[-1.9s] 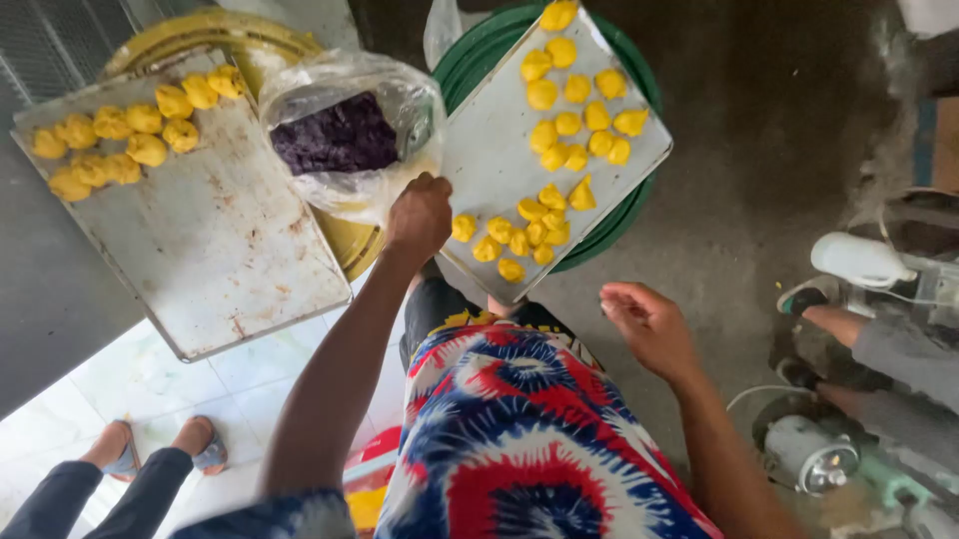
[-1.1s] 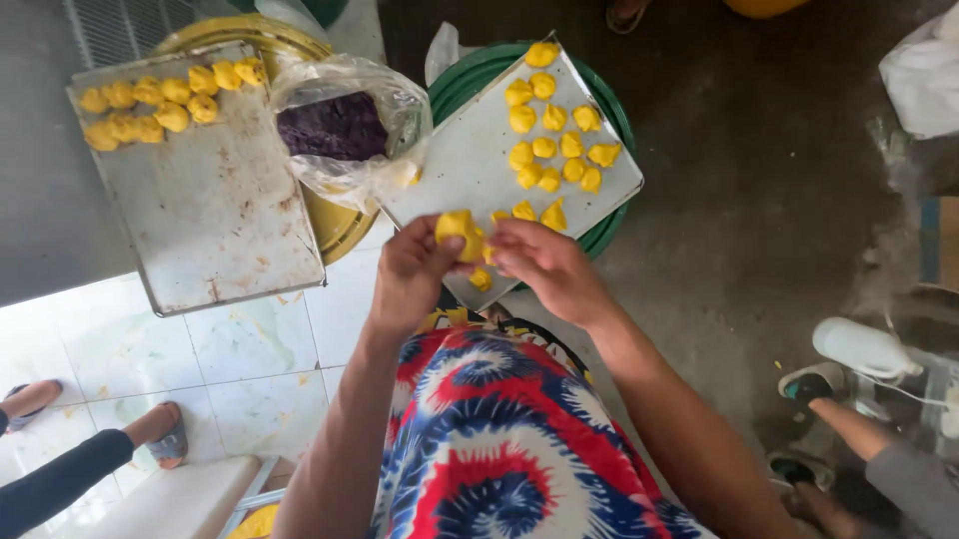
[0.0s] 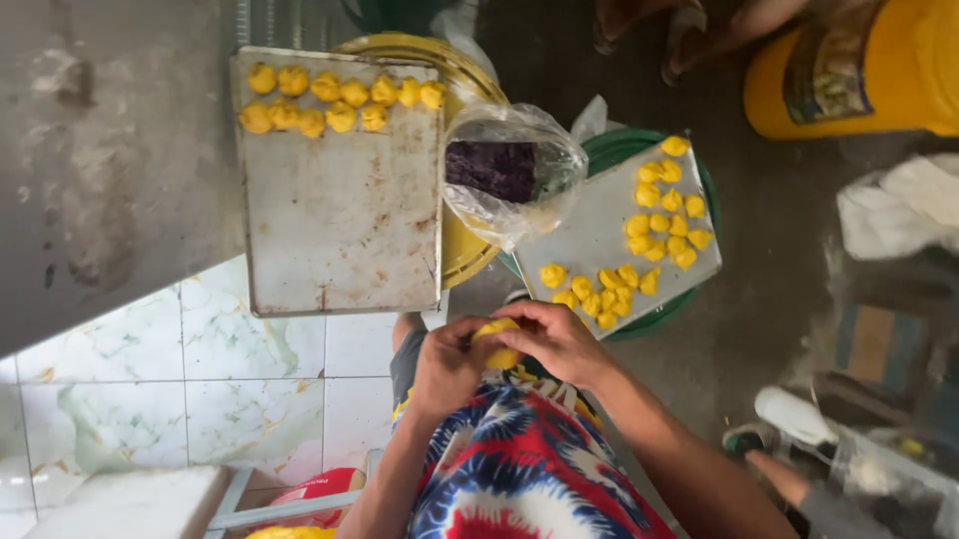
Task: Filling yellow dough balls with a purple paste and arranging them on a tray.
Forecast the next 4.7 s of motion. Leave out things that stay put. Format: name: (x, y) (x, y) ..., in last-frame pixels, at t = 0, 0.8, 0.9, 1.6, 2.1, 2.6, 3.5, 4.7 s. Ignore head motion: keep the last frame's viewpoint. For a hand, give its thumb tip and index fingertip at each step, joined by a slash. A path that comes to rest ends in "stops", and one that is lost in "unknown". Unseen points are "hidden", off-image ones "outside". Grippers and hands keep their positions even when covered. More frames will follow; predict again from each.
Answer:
yellow dough ball: (499, 343) (374, 381) (381, 382) (383, 389) (543, 309) (771, 435) (801, 494) (760, 515)
left hand: (499, 335)/(499, 330) (374, 392)/(358, 362) (378, 392)/(366, 365) (383, 396)/(374, 375) (537, 316)/(531, 283) (743, 425)/(748, 392) (779, 505)/(803, 485) (765, 524)/(740, 507)
right hand: (506, 335)/(496, 320) (513, 170)/(508, 163) (523, 171)/(525, 156) (513, 151)/(510, 145) (606, 297)/(607, 265) (819, 472)/(798, 433) (792, 503)/(820, 464) (750, 523)/(752, 509)

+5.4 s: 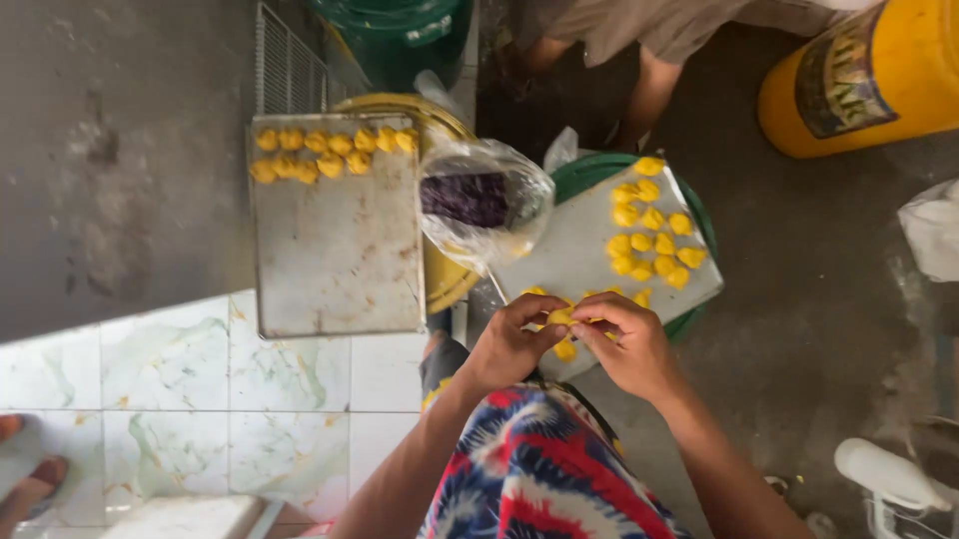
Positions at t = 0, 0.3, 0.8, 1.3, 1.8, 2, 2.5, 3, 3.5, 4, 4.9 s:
yellow dough ball: (560, 319) (403, 174) (402, 168) (382, 155) stops
yellow dough ball: (535, 293) (535, 293) (535, 293) (535, 293) (595, 345) (636, 371) (559, 361) (398, 390) (380, 377) (408, 349) (731, 395)
left hand: (564, 329)/(563, 308) (399, 187)/(412, 166) (391, 172)/(403, 159) (510, 289)/(523, 280) (603, 353)/(607, 334) (643, 386)/(634, 356) (567, 367)/(558, 360) (401, 388)/(402, 383) (380, 372)/(382, 368) (407, 341)/(410, 333) (755, 411)/(760, 384)
right hand: (578, 327)/(573, 318) (517, 304)/(524, 276) (585, 393)/(589, 384) (614, 412)/(614, 398) (665, 400)/(666, 374) (647, 376)/(642, 352) (569, 370)/(558, 342) (498, 217)/(513, 199) (505, 212)/(514, 193) (530, 199)/(533, 192) (797, 425)/(798, 380)

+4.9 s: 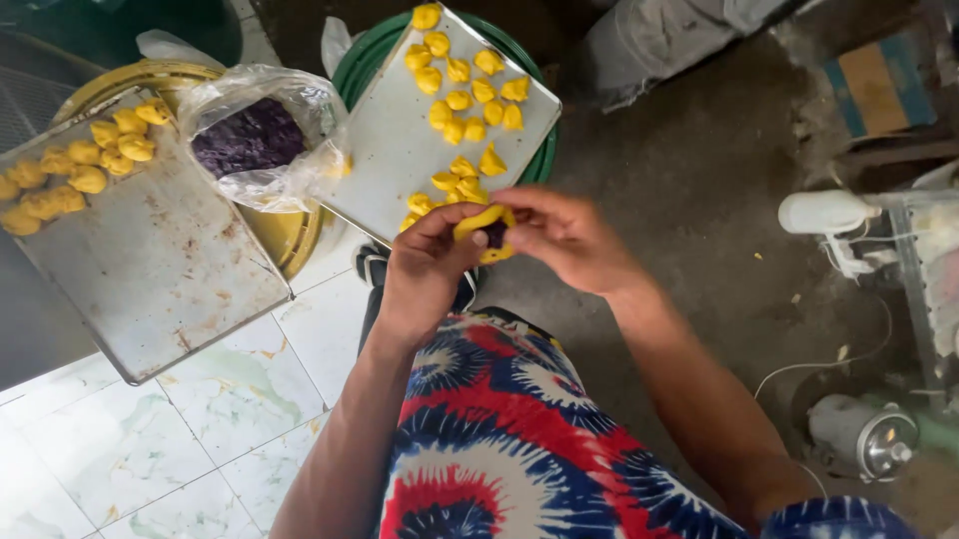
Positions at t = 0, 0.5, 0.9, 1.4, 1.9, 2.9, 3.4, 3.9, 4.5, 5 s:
yellow dough ball: (485, 234) (478, 244) (329, 241) (171, 217) (169, 196) (137, 142) stops
yellow dough ball: (420, 204) (420, 204) (420, 204) (420, 204) (420, 204) (420, 204) (404, 223) (249, 194) (142, 401) (123, 262)
clear plastic bag of purple paste: (259, 138) (259, 138) (259, 138) (259, 138) (259, 138) (259, 138) (259, 138) (259, 138) (259, 138) (192, 138)
left hand: (479, 237)/(476, 208) (465, 271)/(458, 220) (254, 265)/(251, 238) (120, 213)/(101, 211) (62, 169)/(86, 169) (361, 217)/(365, 207) (414, 227)/(409, 218) (249, 190)/(250, 182) (159, 404)/(161, 391) (133, 247)/(147, 248)
right hand: (510, 230)/(501, 185) (483, 254)/(461, 239) (278, 252)/(253, 227) (55, 202)/(30, 182) (80, 170)/(68, 167) (433, 189)/(441, 191) (587, 255)/(590, 251) (252, 178)/(246, 176) (215, 134)/(229, 113) (164, 96)/(135, 63)

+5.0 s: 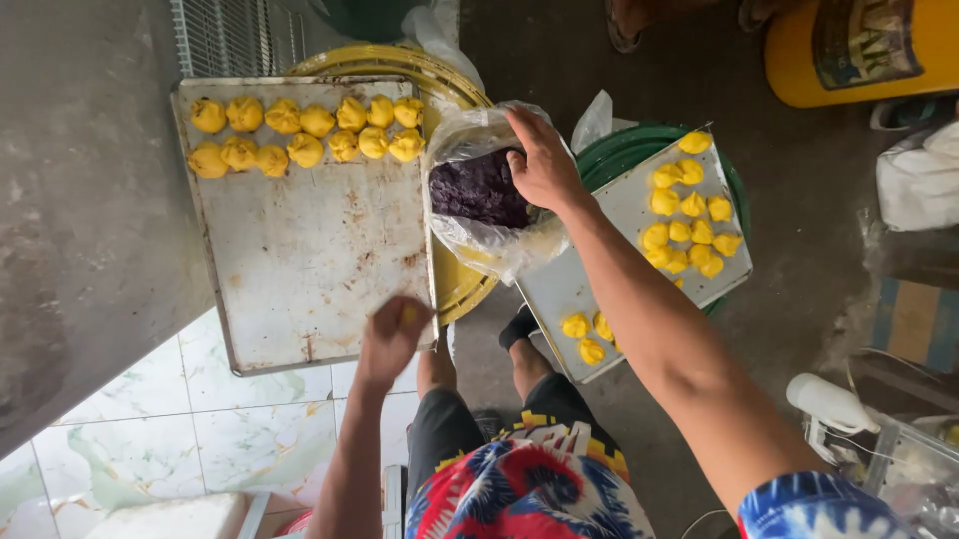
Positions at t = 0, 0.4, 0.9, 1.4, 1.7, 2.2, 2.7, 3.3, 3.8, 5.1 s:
yellow dough ball: (408, 314) (423, 281) (443, 238) (465, 191) hidden hidden hidden (384, 249) (439, 395) (879, 473)
clear plastic bag of purple paste: (491, 190) (508, 192) (502, 190) (513, 205) (515, 221) (508, 227) (498, 228) (487, 206) (455, 198) (455, 198)
left hand: (433, 312)/(427, 304) (483, 139)/(467, 138) (463, 142)/(466, 147) (486, 190)/(488, 200) (487, 236)/(490, 234) (468, 233)/(450, 211) (474, 269)/(472, 235) (418, 231)/(371, 219) (443, 397)/(436, 369) (839, 457)/(841, 424)
right hand: (510, 158)/(507, 117) (510, 149)/(513, 119) (474, 125)/(477, 129) (468, 119)/(480, 130) (460, 194)/(466, 196) (468, 218)/(453, 186) (519, 230)/(523, 225) (486, 257)/(477, 236) (481, 247)/(471, 242) (917, 504)/(902, 490)

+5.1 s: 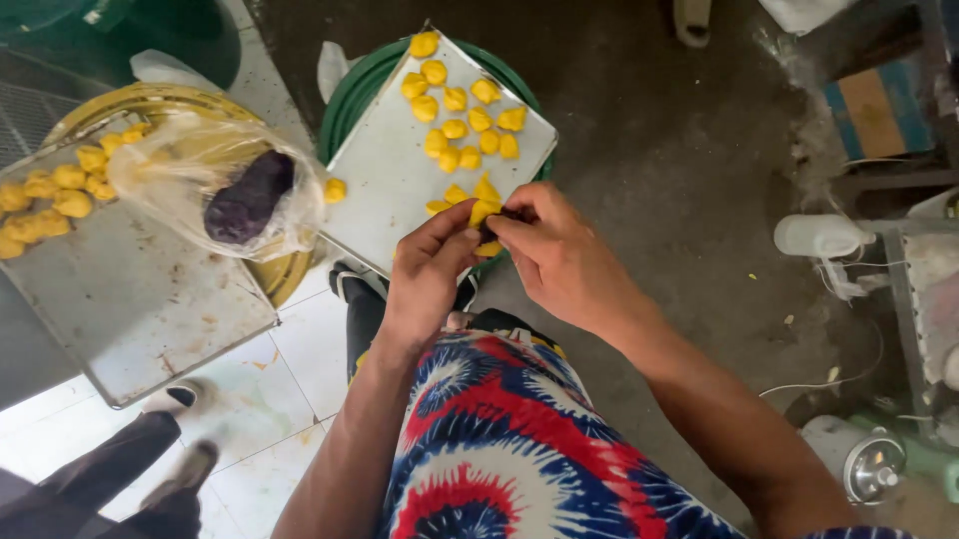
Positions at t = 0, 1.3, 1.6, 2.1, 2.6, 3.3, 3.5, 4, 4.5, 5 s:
yellow dough ball: (484, 225) (156, 255) (89, 261) (132, 230) (137, 238) (194, 218) (242, 188) (407, 219) (402, 250) (272, 256)
left hand: (471, 232)/(476, 201) (148, 256)/(150, 229) (80, 257)/(81, 244) (140, 227)/(143, 216) (123, 240)/(131, 224) (194, 220)/(190, 202) (244, 199)/(247, 177) (395, 245)/(393, 227) (394, 257)/(399, 240) (290, 266)/(285, 225)
right hand: (500, 234)/(486, 227) (242, 208)/(246, 197) (178, 212)/(185, 204) (124, 225)/(99, 207) (183, 170)/(168, 159) (185, 219)/(178, 196) (257, 227)/(212, 173) (430, 241)/(395, 222) (416, 270)/(402, 256) (279, 281)/(260, 247)

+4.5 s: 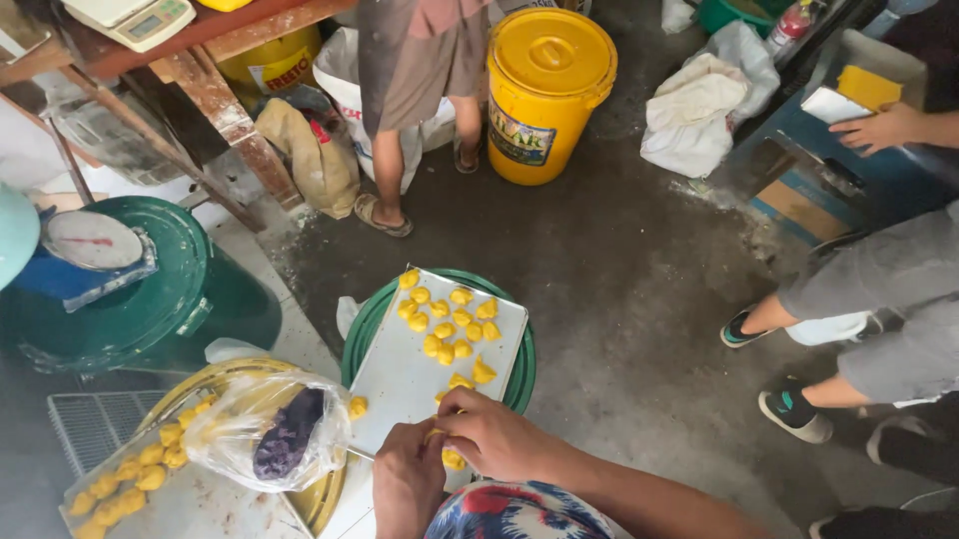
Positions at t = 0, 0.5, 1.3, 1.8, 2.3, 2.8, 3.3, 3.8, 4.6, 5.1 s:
yellow dough ball: (439, 436) (329, 472) (381, 492) (164, 535) outside stops
yellow dough ball: (357, 406) (357, 406) (357, 406) (357, 406) (357, 406) (357, 406) (376, 424) (404, 450) (285, 498) outside
left hand: (434, 444)/(435, 429) (356, 472)/(348, 439) (404, 496)/(389, 466) outside outside outside (354, 406)/(357, 406) (385, 465)/(371, 451) (243, 504)/(255, 492) outside
right hand: (453, 447)/(440, 438) (350, 485)/(335, 459) (399, 481)/(382, 490) (327, 490)/(321, 473) (346, 511)/(359, 499) (391, 501)/(398, 492) (493, 467)/(492, 457) (396, 461)/(397, 450) (274, 489)/(285, 480) (242, 432)/(232, 427)

